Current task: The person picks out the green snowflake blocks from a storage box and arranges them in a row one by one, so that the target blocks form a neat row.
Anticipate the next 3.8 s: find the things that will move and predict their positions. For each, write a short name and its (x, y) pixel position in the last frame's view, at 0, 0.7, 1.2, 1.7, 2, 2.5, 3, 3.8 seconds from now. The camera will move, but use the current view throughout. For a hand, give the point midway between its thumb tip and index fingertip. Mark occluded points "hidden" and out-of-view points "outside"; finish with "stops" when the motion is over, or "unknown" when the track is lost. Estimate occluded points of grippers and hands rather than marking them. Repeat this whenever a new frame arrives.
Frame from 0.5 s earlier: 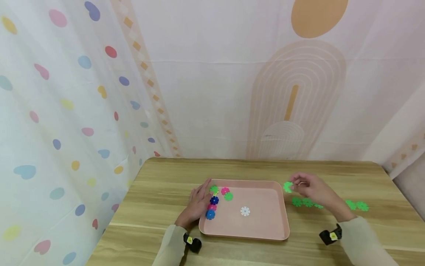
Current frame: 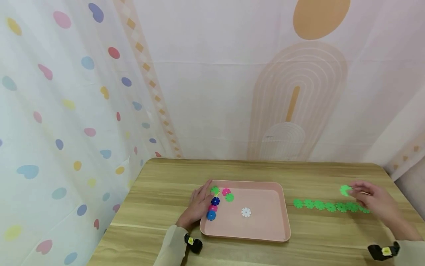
green snowflake block: (346, 191) (377, 207) stops
right hand: (334, 188) (367, 204) (369, 205) (369, 207) (369, 206) (365, 199) (311, 180) unknown

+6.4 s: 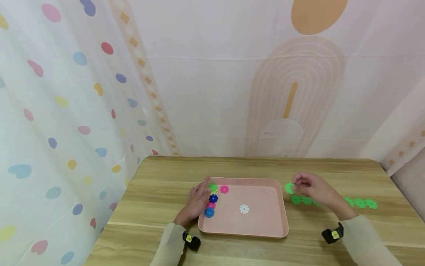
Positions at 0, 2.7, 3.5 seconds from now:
green snowflake block: (290, 188) hidden (383, 205)

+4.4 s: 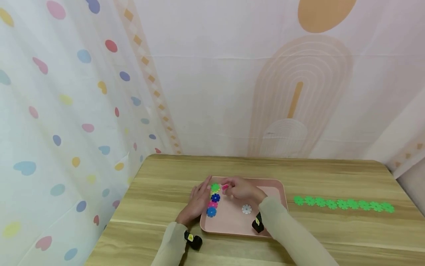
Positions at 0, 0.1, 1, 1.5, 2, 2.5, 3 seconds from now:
green snowflake block: (216, 187) (216, 187) (215, 190) (215, 192) (215, 194) (220, 195) (251, 187)

